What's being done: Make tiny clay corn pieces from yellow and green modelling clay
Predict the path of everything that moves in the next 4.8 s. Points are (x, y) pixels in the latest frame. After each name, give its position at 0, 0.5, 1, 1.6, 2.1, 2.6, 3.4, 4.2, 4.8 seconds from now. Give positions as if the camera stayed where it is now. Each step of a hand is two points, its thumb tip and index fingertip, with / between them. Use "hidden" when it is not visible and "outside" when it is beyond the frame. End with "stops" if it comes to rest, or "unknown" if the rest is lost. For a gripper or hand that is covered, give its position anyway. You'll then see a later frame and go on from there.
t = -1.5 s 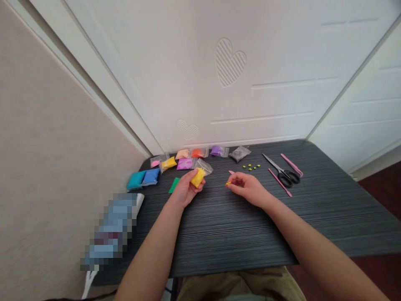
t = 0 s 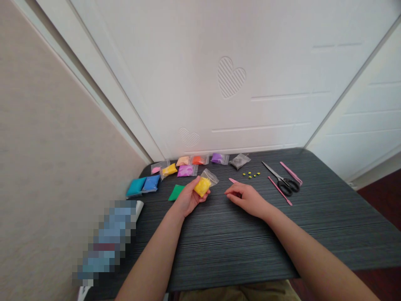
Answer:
bag of yellow clay: (204, 185) (206, 183) (214, 188) (222, 194) (220, 191) (220, 190) (219, 192) (202, 178) (197, 175)
small yellow clay ball: (227, 194) (229, 199) (228, 201) (228, 201) (228, 201) (228, 201) (228, 201) (228, 202) (227, 192)
left hand: (201, 179)/(206, 184) (202, 180)/(208, 180) (216, 196)/(218, 182) (219, 199)/(226, 188) (217, 196)/(223, 184) (217, 196)/(223, 184) (217, 197)/(223, 184) (207, 182)/(202, 173) (201, 179)/(197, 172)

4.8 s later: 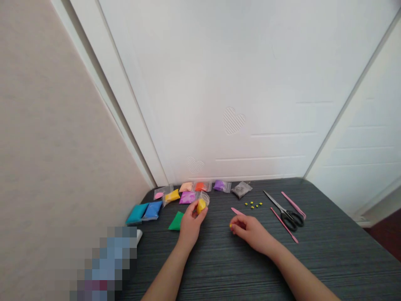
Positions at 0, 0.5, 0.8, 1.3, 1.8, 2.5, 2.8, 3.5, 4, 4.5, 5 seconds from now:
bag of yellow clay: (202, 204) (202, 206) (201, 204) (204, 209) (206, 211) (218, 224) (219, 229) (221, 227) (224, 231) (222, 226) (220, 222)
small yellow clay ball: (231, 225) (233, 225) (234, 219) (231, 229) (228, 239) stops
left hand: (205, 209)/(201, 200) (206, 210)/(202, 202) (205, 208)/(202, 201) (202, 207)/(206, 203) (208, 208)/(210, 209) (225, 228)/(225, 225) (222, 222)/(226, 226) (228, 227)/(226, 224) (229, 227)/(230, 226) (226, 226)/(226, 221) (222, 221)/(222, 216)
right hand: (232, 229)/(231, 231) (234, 228)/(233, 223) (238, 219)/(233, 221) (231, 230)/(231, 233) (227, 247)/(224, 242) (233, 230)/(225, 221) (231, 233)/(222, 220) (234, 221)/(232, 210) (235, 219)/(232, 221) (235, 220)/(234, 222) (235, 223)/(232, 221)

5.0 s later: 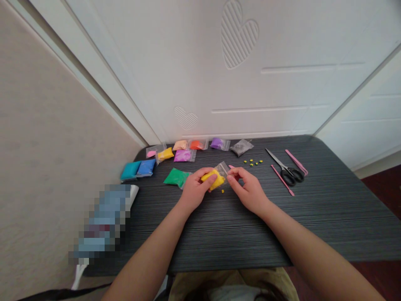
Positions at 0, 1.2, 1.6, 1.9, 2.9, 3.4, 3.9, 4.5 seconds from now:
bag of yellow clay: (214, 178) (219, 177) (219, 180) (220, 179) (222, 184) (222, 186) (209, 164) (202, 159)
left hand: (216, 177)/(217, 173) (214, 178)/(215, 175) (214, 178)/(216, 178) (214, 179)/(215, 178) (216, 180)/(216, 181) (216, 179)/(215, 178) (212, 172)/(214, 170) (207, 170)/(206, 165)
right hand: (230, 179)/(227, 177) (230, 181)/(226, 179) (230, 180)/(228, 178) (231, 178)/(230, 179) (231, 181)/(231, 182) (229, 180)/(229, 182) (234, 170)/(231, 165) (223, 194)/(219, 192)

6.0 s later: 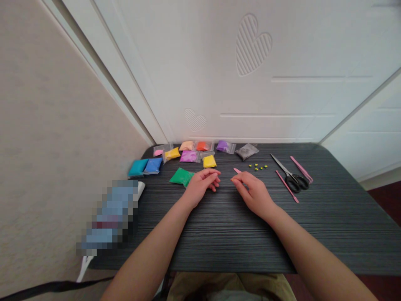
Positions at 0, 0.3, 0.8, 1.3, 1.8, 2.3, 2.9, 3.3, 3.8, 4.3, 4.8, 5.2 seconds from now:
small yellow clay ball: hidden (233, 182) (235, 183) (236, 183) (234, 182) (233, 180) (232, 186) (229, 186) stops
bag of green clay: (182, 176) (182, 176) (182, 176) (182, 176) (187, 178) (190, 180) (191, 181) (191, 177) (208, 185) (213, 194) (214, 195) (230, 171)
left hand: (218, 174)/(221, 174) (217, 174)/(220, 173) (217, 174)/(220, 174) (217, 174)/(220, 174) (183, 174)/(191, 168) (189, 188)/(199, 172) (196, 194)/(199, 171) (195, 186)/(195, 172) (209, 174)/(216, 175) (218, 186)/(222, 192) (219, 190)/(222, 192) (213, 174)/(211, 164)
right hand: (236, 183)/(231, 183) (235, 184)/(232, 182) (235, 184)/(236, 182) (235, 184)/(237, 184) (232, 186)/(234, 188) (235, 184)/(228, 179) (230, 190)/(232, 187) (230, 190)/(229, 188) (229, 195)/(223, 188) (230, 190)/(225, 192) (230, 192)/(227, 195) (240, 177)/(239, 178)

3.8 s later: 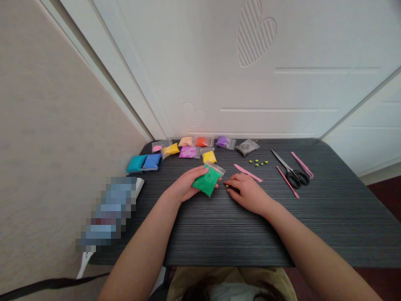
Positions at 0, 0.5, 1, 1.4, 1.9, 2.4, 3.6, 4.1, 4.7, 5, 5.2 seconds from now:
bag of green clay: (208, 181) (212, 190) (214, 191) (231, 167) (227, 166) (226, 165) (225, 180) (223, 179) (222, 182) stops
left hand: (209, 170)/(216, 171) (218, 182)/(222, 188) (219, 186)/(222, 188) (213, 169)/(210, 159) (230, 184)/(228, 180) (226, 182)/(226, 185) (231, 192)/(230, 168) (232, 193)/(229, 169) (225, 198)/(228, 174) (227, 201)/(231, 177) (227, 201)/(232, 178)
right hand: (229, 191)/(223, 184) (230, 186)/(225, 188) (230, 188)/(227, 191) (240, 173)/(239, 174) (231, 179)/(230, 181) (230, 181)/(229, 181) (233, 179)/(235, 180) (234, 177)/(234, 177) (241, 190)/(231, 178) (237, 196)/(227, 182) (233, 198)/(224, 185)

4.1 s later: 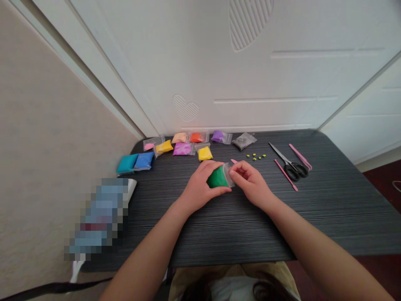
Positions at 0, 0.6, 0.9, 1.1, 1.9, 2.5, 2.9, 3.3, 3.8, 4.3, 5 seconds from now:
bag of green clay: (219, 176) (218, 180) (219, 183) (218, 184) (217, 197) (216, 191) (214, 190) (214, 192) (214, 192) (212, 192) (216, 178)
left hand: (230, 190)/(225, 166) (222, 197)/(225, 171) (225, 200)/(228, 173) (224, 200)/(229, 175) (209, 215)/(227, 191) (217, 175)/(232, 190) (215, 177)/(228, 192) (216, 176)/(225, 198) (216, 171)/(229, 194) (213, 172)/(226, 194) (224, 189)/(225, 167)
right hand: (232, 174)/(232, 174) (239, 188)/(228, 175) (235, 194)/(224, 180) (231, 196)/(221, 183) (230, 211)/(220, 198) (227, 191)/(220, 176) (231, 185)/(225, 176) (231, 182)/(221, 177) (230, 181)/(218, 178) (231, 189)/(221, 190) (238, 181)/(227, 172)

